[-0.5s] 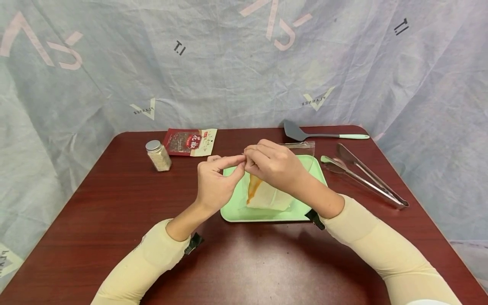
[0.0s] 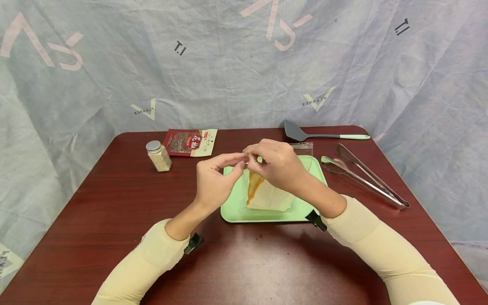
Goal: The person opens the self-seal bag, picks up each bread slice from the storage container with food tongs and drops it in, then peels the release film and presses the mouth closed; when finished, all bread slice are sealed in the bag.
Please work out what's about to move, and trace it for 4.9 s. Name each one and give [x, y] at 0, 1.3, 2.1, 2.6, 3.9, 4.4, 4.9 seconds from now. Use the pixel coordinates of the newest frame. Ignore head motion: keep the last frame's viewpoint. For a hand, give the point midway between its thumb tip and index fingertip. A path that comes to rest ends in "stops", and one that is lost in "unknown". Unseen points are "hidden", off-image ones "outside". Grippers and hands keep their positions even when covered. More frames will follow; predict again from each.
thin clear release film strip: hidden hidden [273, 141] [318, 132] [365, 181] hidden hidden
left hand: [248, 159] [250, 157] [242, 154] [239, 153] [239, 154] [242, 156] [244, 156]
right hand: [251, 155] [255, 154] [286, 134] [349, 122] [347, 154] [326, 154] [316, 141]

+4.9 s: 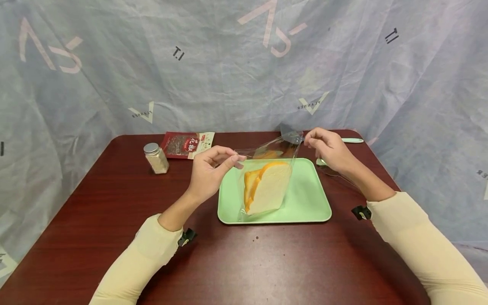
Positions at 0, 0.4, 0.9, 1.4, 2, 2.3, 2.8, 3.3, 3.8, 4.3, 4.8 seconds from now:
right hand: [311, 143] [296, 148] [297, 150] [303, 151] [310, 150] [311, 153] [308, 152] [302, 154] [303, 152] [285, 142] [250, 163]

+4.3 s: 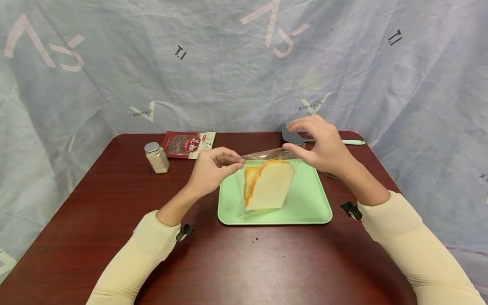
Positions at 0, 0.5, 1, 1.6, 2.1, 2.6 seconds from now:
right hand: [287, 143] [251, 164] [272, 163] [297, 160] [301, 155] unknown

